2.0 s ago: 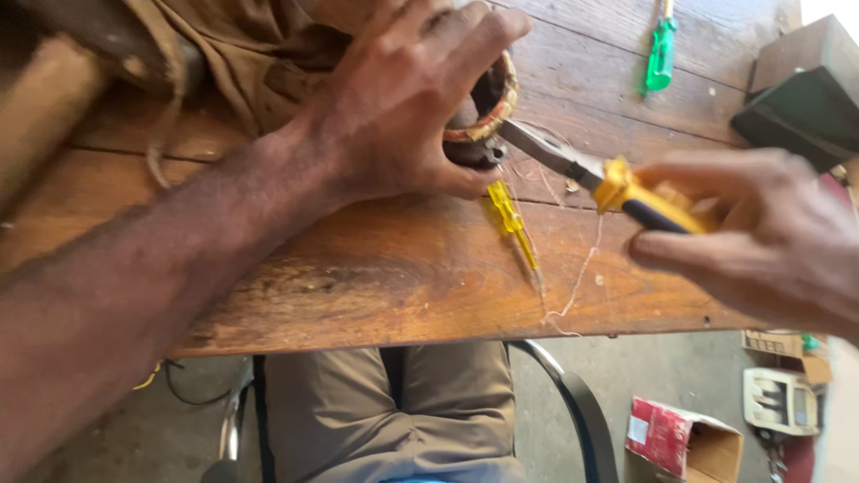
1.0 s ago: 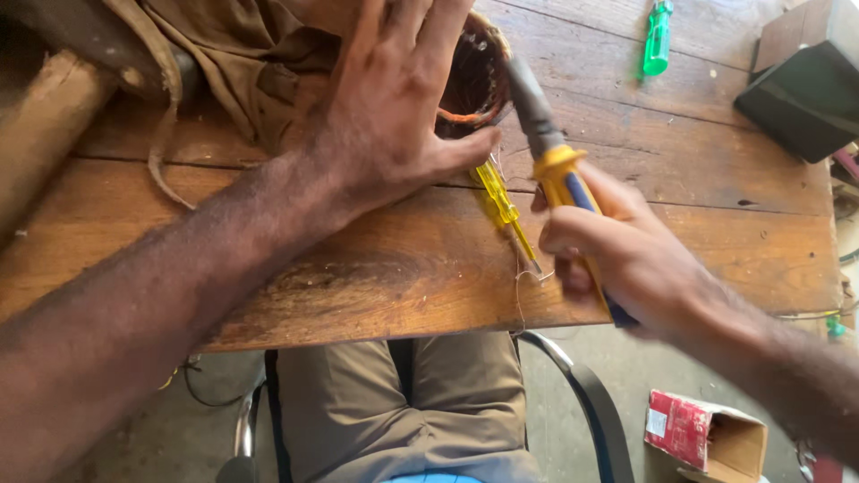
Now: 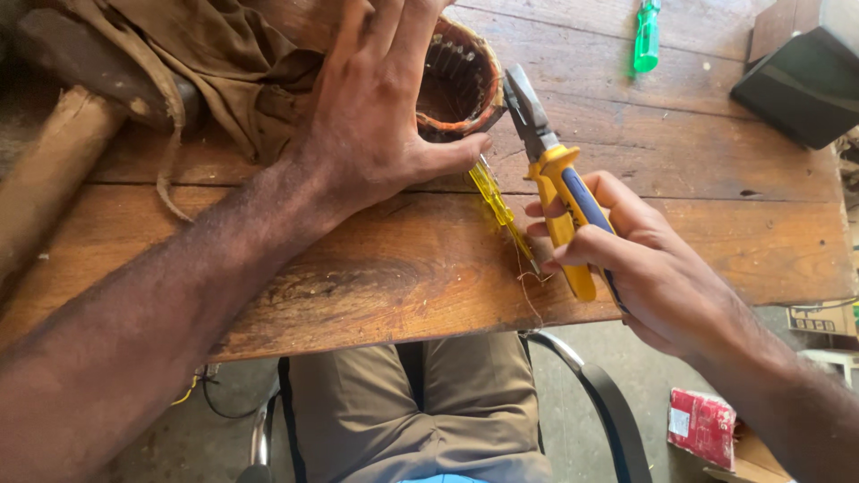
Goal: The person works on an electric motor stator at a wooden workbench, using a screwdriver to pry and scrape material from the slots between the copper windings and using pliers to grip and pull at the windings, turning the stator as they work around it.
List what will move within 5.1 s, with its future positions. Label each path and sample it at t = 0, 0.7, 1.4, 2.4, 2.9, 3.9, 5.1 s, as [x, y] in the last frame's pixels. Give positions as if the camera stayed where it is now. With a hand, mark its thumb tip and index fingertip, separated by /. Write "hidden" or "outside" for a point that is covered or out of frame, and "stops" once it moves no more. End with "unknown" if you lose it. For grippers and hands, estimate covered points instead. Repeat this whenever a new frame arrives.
motor stator with copper windings: [447, 81] [449, 86] [448, 91] [450, 81] [450, 85] [454, 98] [454, 80]
yellow-handled pliers: [556, 166] [547, 168] [573, 180] [560, 178] [637, 176] [692, 196] [692, 196]
yellow tester screwdriver: [499, 208] [499, 208] [499, 208] [499, 208] [499, 208] [499, 208] [581, 78]
left hand: [475, 136]/outside [478, 135]/[447, 22] [467, 147]/[451, 38] [471, 141]/[456, 14] [462, 153]/[468, 11] [472, 157]/[464, 113] [468, 133]/[451, 110]
right hand: [565, 243]/[542, 198] [571, 241]/[540, 201] [581, 252]/[556, 200] [570, 252]/[550, 214] [593, 245]/[604, 202] [588, 299]/[596, 257] [623, 61]/[626, 51]

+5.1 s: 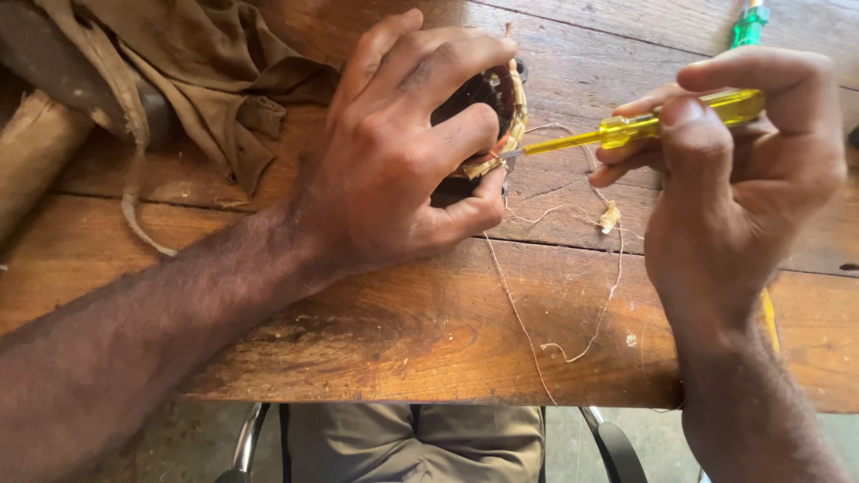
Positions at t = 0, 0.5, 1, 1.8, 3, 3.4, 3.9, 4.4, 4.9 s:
yellow tester screwdriver: [631, 130] [635, 118] [620, 100] [619, 232] [454, 264] [445, 252] [699, 115] [583, 200] [574, 213]
left hand: [483, 177]/[464, 149] [487, 178]/[467, 147] [486, 191]/[458, 152] [500, 194]/[472, 145] [469, 212]/[504, 70] [487, 189]/[487, 78] [479, 218]/[486, 76] [482, 178]/[460, 155] [474, 151]/[461, 146]
right hand: [693, 110]/[700, 97] [697, 101]/[707, 88] [641, 84]/outside [595, 213]/[692, 214] [405, 332]/[438, 275] [383, 299]/[425, 240] [741, 106]/[703, 99] [517, 165]/[536, 154] [506, 181]/[514, 169]

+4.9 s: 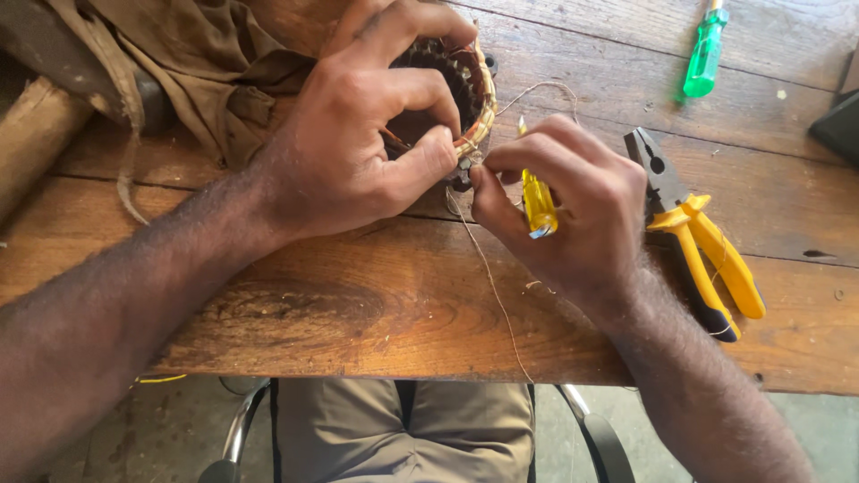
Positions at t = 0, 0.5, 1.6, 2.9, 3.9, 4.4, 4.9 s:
yellow tester screwdriver: [537, 195] [545, 233] [508, 197] [515, 204] [690, 77] [551, 164] [563, 130]
left hand: [445, 138]/[434, 135] [473, 162]/[454, 90] [468, 160]/[435, 115] [466, 164]/[441, 125] [473, 160]/[445, 133] [462, 149]/[454, 120] [489, 157]/[472, 59]
right hand: [477, 169]/[484, 156] [538, 242]/[579, 278] [525, 248]/[507, 229] [528, 227]/[512, 230] [747, 31]/[687, 47] [472, 143]/[487, 115] [519, 134]/[513, 147]

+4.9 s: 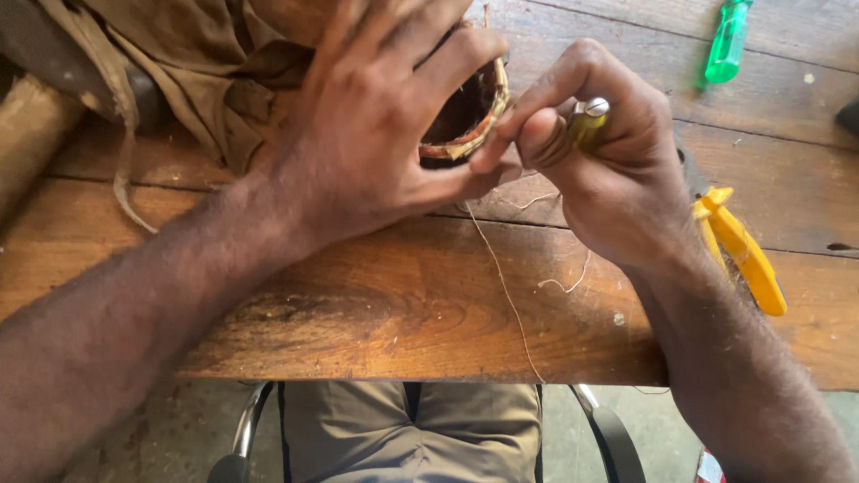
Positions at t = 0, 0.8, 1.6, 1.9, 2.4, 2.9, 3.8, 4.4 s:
motor stator with copper windings: [454, 105] [440, 105] [415, 87] [413, 86] [428, 99] [434, 120] [446, 128] [442, 135]
yellow-handled pliers: [715, 208] [715, 208] [715, 208] [715, 208] [702, 213] [604, 358] [474, 328] [498, 344]
yellow tester screwdriver: [585, 125] [592, 133] [575, 140] [552, 116] stops
left hand: [504, 152]/[486, 48] [467, 181]/[489, 62] [409, 133]/[390, 121] [404, 128]/[391, 117] [428, 177]/[437, 113] [445, 196]/[488, 76] [423, 178]/[496, 95] [459, 197]/[482, 125]
right hand: [538, 130]/[530, 142] [580, 110]/[562, 133] [496, 159]/[537, 69] [539, 146]/[587, 66] [684, 268]/[745, 265] [632, 415]/[583, 400] [530, 366]/[531, 413] [551, 374]/[558, 416]

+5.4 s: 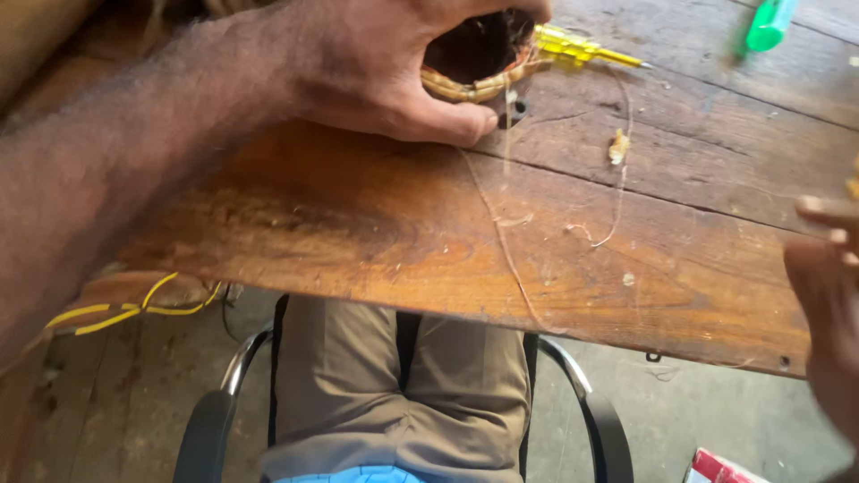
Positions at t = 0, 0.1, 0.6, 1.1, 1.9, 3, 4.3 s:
motor stator with copper windings: [487, 52] [489, 50] [497, 51] [516, 20] [484, 14] [496, 18] [489, 29]
yellow-handled pliers: [852, 188] [831, 134] [743, 114] stops
yellow tester screwdriver: [580, 50] [580, 50] [580, 50] [580, 50] [580, 50] outside [673, 58]
right hand: [766, 248]/[774, 213] [761, 207]/[780, 180] [746, 173]/[781, 153] [768, 185]/[788, 163] [583, 41]/[588, 42] outside [649, 58]/[729, 19]

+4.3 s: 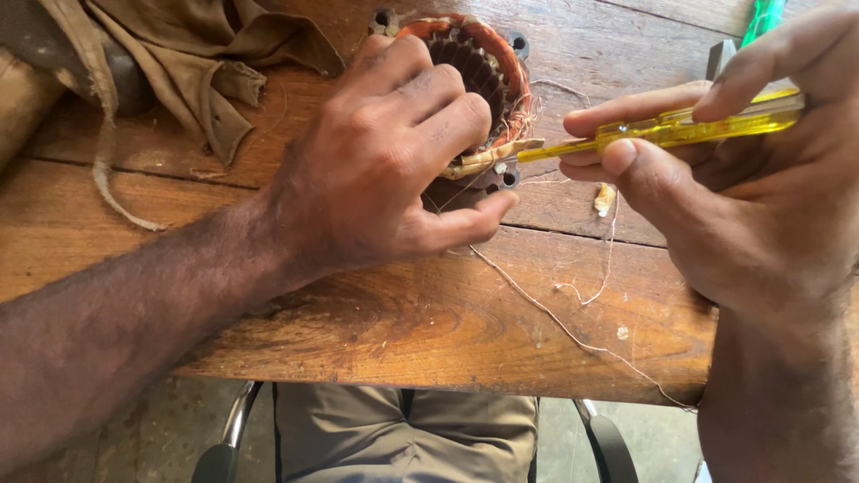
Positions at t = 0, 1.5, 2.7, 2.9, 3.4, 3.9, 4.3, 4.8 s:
motor stator with copper windings: [459, 97] [461, 97] [472, 97] [471, 97] [480, 104] [473, 102] stops
yellow tester screwdriver: [651, 133] [651, 145] [601, 195] [616, 281] [587, 261] [765, 355] [634, 243] [620, 164]
left hand: [501, 199]/[470, 135] [501, 197]/[473, 133] [496, 209]/[491, 114] [497, 202]/[489, 116] [483, 221]/[481, 126] [499, 213]/[474, 126] [491, 178]/[465, 136] [488, 175]/[467, 136]
right hand: [626, 131]/[707, 100] [596, 131]/[673, 96] [544, 154]/[625, 141] [528, 173]/[618, 162] [556, 203]/[619, 195] [747, 299]/[808, 273] [641, 212]/[696, 219] [670, 131]/[699, 122]

